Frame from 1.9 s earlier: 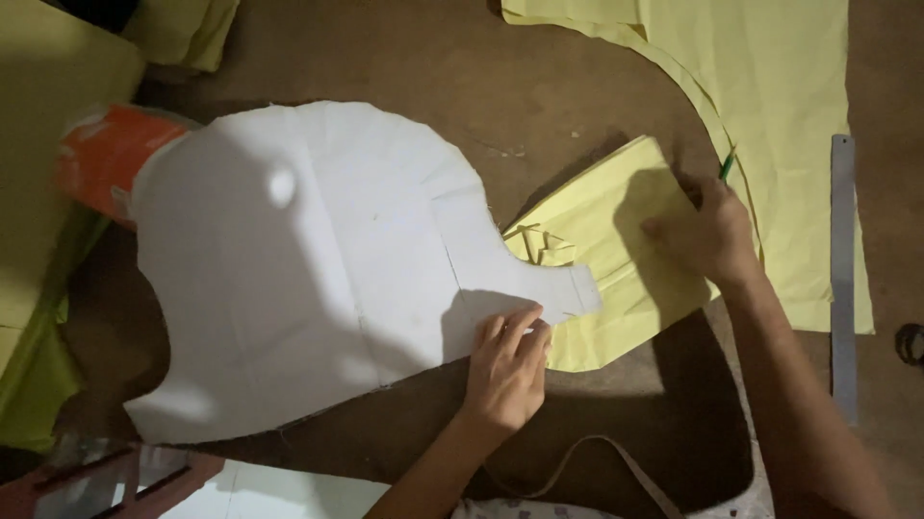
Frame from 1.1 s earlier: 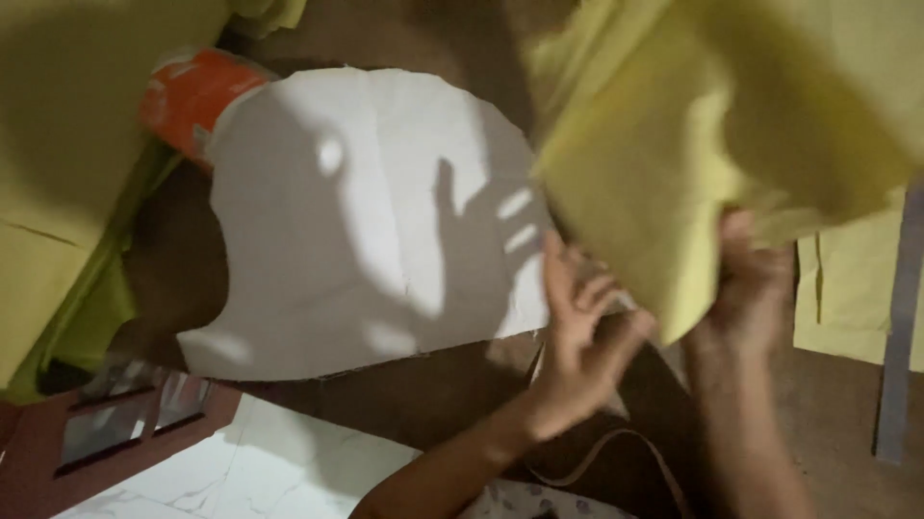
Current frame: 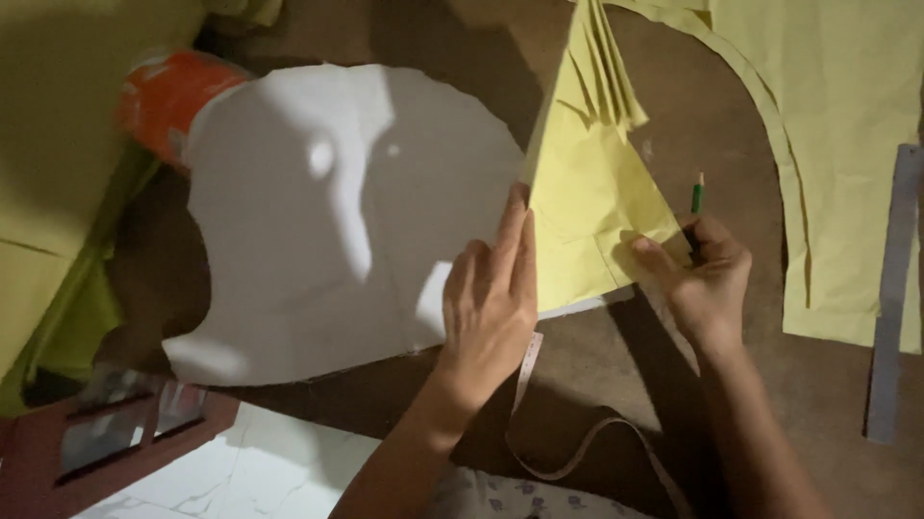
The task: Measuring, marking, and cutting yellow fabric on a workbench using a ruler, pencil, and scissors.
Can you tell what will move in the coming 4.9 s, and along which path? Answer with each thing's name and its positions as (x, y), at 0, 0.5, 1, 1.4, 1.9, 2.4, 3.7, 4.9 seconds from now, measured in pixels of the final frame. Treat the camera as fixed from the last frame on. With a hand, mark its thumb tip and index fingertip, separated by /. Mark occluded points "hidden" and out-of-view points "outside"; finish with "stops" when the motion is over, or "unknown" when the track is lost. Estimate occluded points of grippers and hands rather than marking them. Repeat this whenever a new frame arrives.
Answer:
small pleated yellow piece: (592, 195) (584, 200) (584, 196) (578, 202) (545, 216) (589, 200) (576, 200) (571, 203)
green pencil: (696, 206) (704, 230) (699, 230) (700, 233) (574, 353) (732, 244) (712, 240) (711, 237)
left hand: (498, 259)/(524, 211) (526, 260)/(515, 215) (529, 285)/(545, 228) (543, 287)/(565, 266) (563, 295)/(568, 259) (538, 291)/(566, 265) (537, 299)/(563, 261) (549, 294)/(559, 240)
right hand: (635, 241)/(655, 233) (648, 254)/(663, 244) (645, 259)/(662, 240) (650, 257)/(664, 245) (557, 356)/(564, 353) (667, 253)/(694, 244) (651, 259)/(669, 256) (661, 264)/(669, 252)

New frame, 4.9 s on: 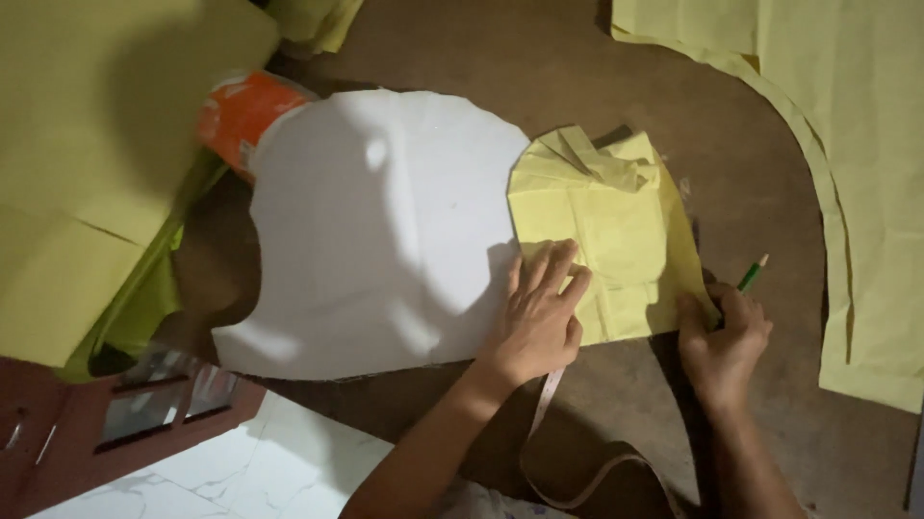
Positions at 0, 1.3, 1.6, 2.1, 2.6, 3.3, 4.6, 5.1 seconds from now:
small pleated yellow piece: (603, 235) (759, 208) (877, 250) (782, 345) (768, 322) (785, 325) stops
green pencil: (746, 281) (916, 312) (874, 333) (806, 365) (741, 396) (736, 393) (819, 487) (900, 479)
pink measuring tape: (614, 460) (614, 460) (614, 460) (614, 460) (614, 460) (614, 460) (691, 488) (680, 449)
left hand: (575, 322)/(589, 270) (653, 244)/(665, 210) (739, 303)/(736, 208) (674, 354)/(680, 286) (678, 387)/(689, 325) (723, 284)/(764, 242) (691, 292)/(703, 222) (684, 359)/(708, 273)
right hand: (692, 303)/(701, 291) (829, 317)/(843, 324) outside outside/(904, 376) (693, 421)/(700, 388) (693, 419)/(698, 374) (760, 511)/(747, 479) (829, 495)/(856, 448)

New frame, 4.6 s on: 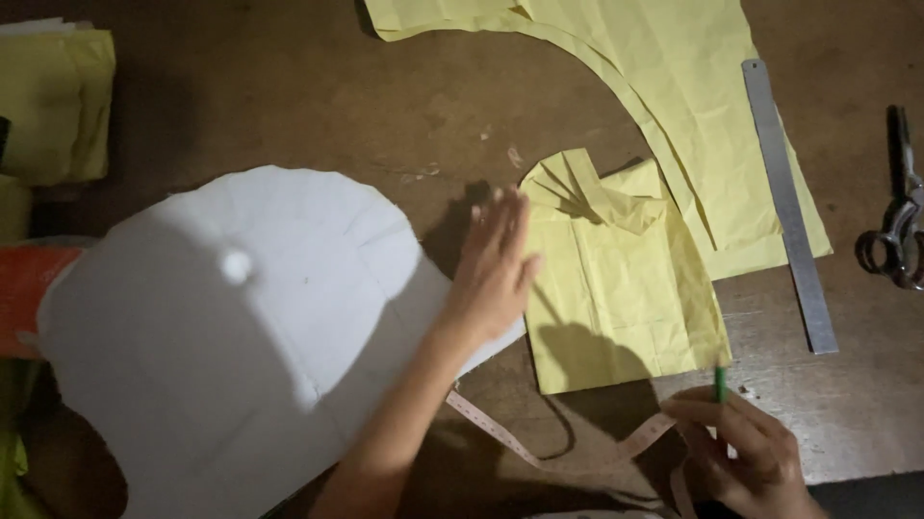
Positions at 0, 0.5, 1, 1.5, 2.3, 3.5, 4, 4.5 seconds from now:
small pleated yellow piece: (618, 277) (618, 277) (618, 277) (618, 277) (618, 277) (618, 277) (611, 257) (608, 257)
green pencil: (720, 392) (784, 344) (758, 330) (795, 320) (811, 333) stops
pink measuring tape: (614, 456) (587, 429) stops
left hand: (547, 258)/(522, 191) (573, 321)/(557, 231) (606, 341)/(597, 270) (611, 334)/(600, 267) (614, 336)/(622, 283) (617, 337)/(622, 278) (617, 336)/(622, 281) (611, 331)/(618, 276)
right hand: (687, 437)/(664, 413) (739, 385)/(739, 335) (791, 358)/(781, 328) (754, 375)/(745, 383) (700, 349)/(720, 339) (706, 335)/(719, 302) (680, 336)/(702, 329) (661, 341)/(691, 344)

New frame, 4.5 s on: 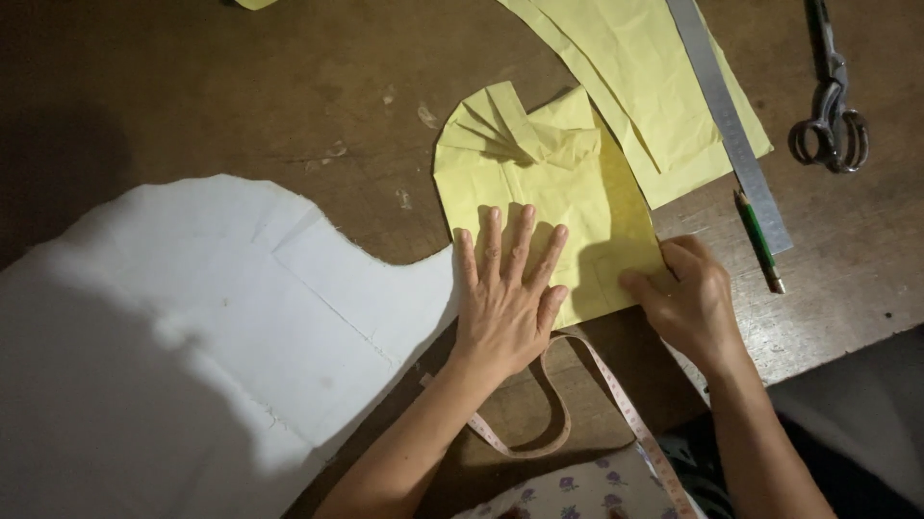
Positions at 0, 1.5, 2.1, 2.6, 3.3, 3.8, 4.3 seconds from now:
left hand: (566, 283)/(563, 225) (564, 285)/(564, 228) (568, 286)/(564, 228) (577, 291)/(582, 234) (577, 294)/(593, 244) stops
right hand: (618, 280)/(647, 276) (622, 278)/(652, 286) (620, 276)/(650, 283) (619, 275)/(653, 282) (620, 276)/(654, 278) (669, 264)/(689, 234) (842, 143)/(835, 150)

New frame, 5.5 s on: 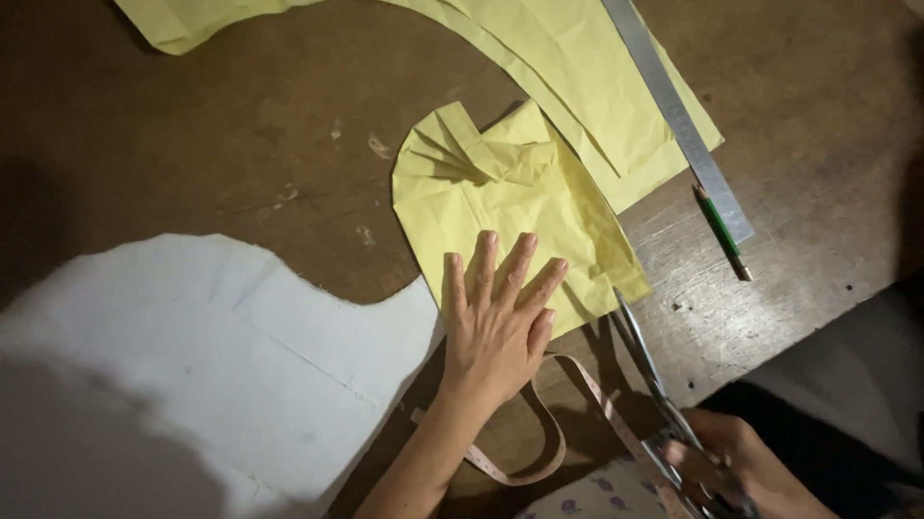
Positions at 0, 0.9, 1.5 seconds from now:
metal scissors: (668, 412) (647, 398) (640, 386)
right hand: (662, 439)/(647, 460) (636, 426)/(651, 450) (625, 419)/(652, 445)

